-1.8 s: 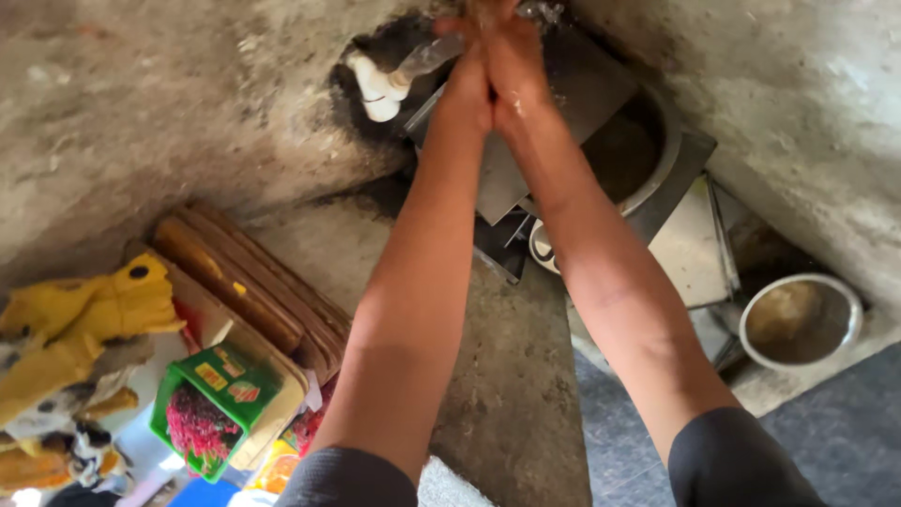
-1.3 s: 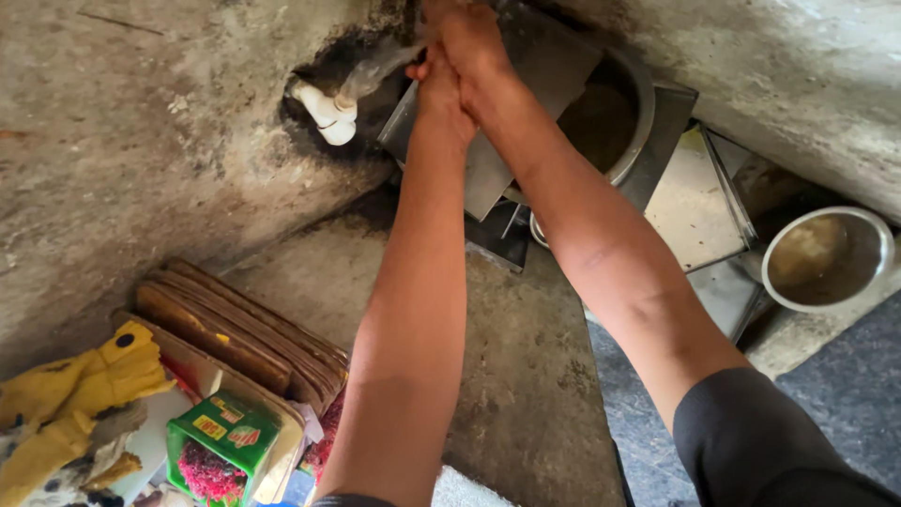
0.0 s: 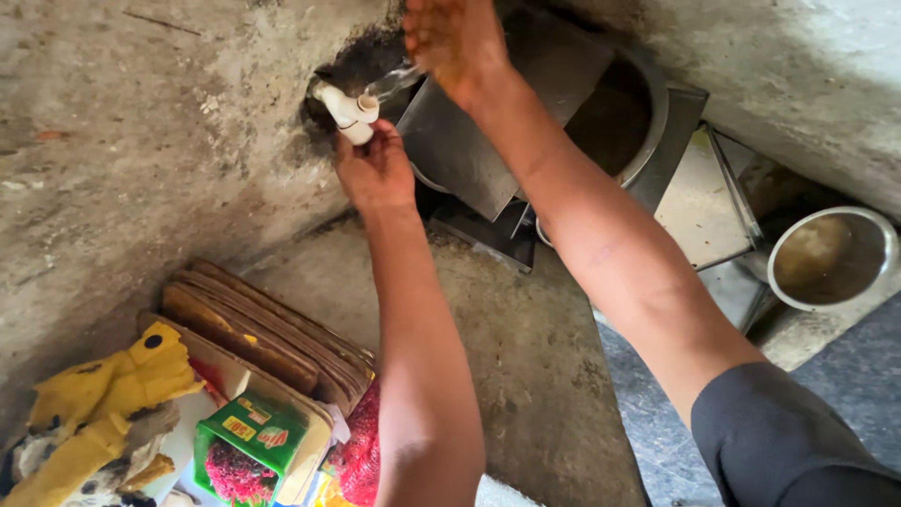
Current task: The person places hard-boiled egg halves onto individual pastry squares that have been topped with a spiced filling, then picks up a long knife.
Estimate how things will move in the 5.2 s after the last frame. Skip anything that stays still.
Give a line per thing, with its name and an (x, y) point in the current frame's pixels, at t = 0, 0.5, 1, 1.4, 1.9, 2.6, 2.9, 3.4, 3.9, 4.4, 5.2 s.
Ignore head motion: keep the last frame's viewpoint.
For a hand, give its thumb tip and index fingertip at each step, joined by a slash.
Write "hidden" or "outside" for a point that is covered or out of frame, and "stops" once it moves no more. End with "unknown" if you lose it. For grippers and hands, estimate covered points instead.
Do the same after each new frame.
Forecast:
left hand: (339, 131)/(346, 121) (409, 100)/(432, 68) (578, 287)/(501, 215) outside/(605, 479) (738, 490)/(753, 503) outside outside outside outside outside outside
right hand: outside (391, 142)/(364, 133) (578, 65)/(495, 40) (610, 462)/(532, 407) outside outside outside outside outside outside outside

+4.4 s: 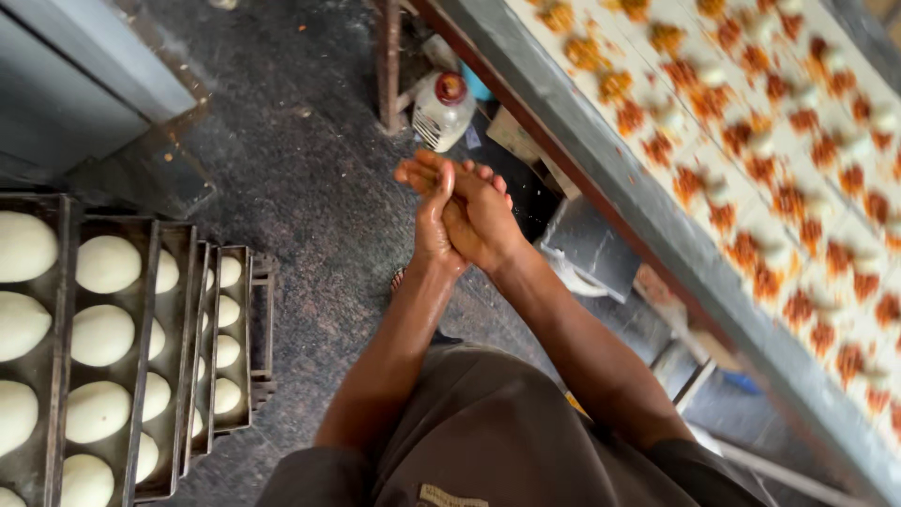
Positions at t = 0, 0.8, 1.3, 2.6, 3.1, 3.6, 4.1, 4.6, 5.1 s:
left hand: (443, 166)/(469, 166) outside outside outside outside outside outside outside outside
right hand: (449, 173)/(422, 153) outside outside outside outside outside (674, 18)/outside (674, 24)/(673, 2) (730, 48)/(727, 29)

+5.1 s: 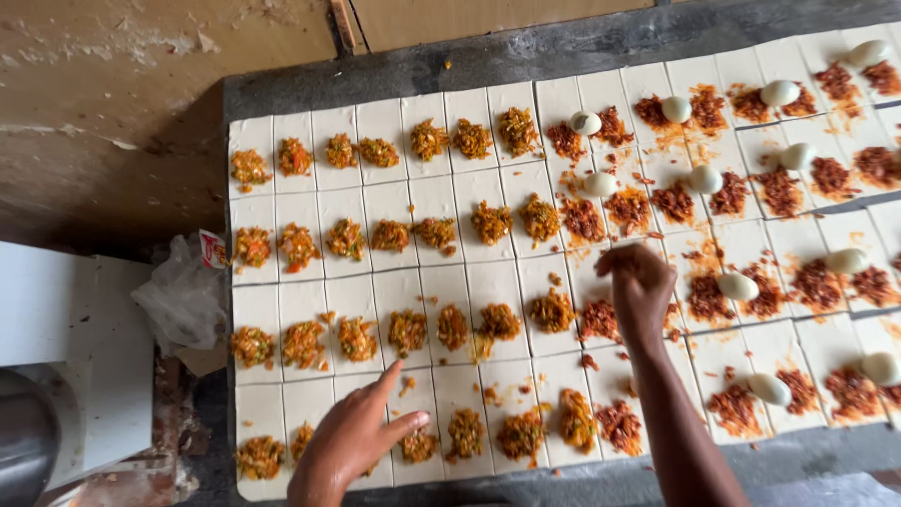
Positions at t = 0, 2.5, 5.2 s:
left hand: (424, 413)/(390, 354) (555, 315)/(545, 280) unknown

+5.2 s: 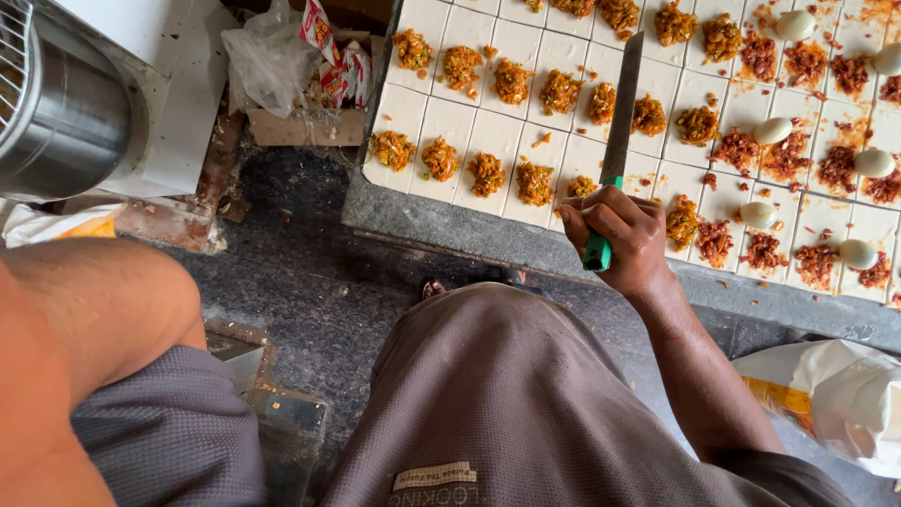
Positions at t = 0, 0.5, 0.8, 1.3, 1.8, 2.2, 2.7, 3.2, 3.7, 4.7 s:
long knife with green handle: (615, 155) (600, 168) (600, 169) (638, 158) (673, 169) (770, 154) outside outside outside outside
right hand: (563, 205)/(585, 225) (552, 220)/(574, 240) (555, 224)/(574, 241) (565, 239)/(599, 256) (621, 277)/(632, 253) (754, 380)/(856, 408) outside outside outside outside

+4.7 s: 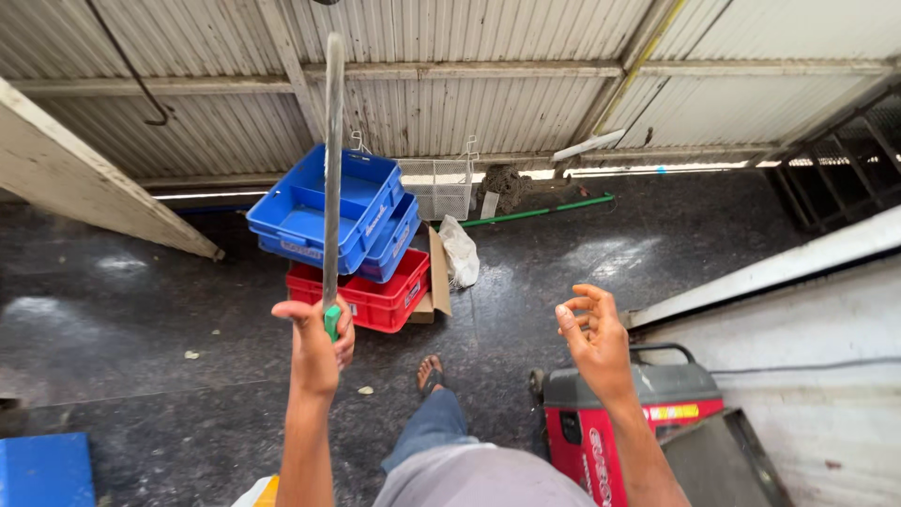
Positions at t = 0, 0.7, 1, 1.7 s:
long knife with green handle: (332, 190) (513, 22) outside outside
left hand: (275, 308)/(338, 330) (471, 60)/(485, 115) outside/(566, 41) outside
right hand: (560, 311)/(575, 287) (649, 97)/(653, 93) (709, 10)/(705, 8) outside

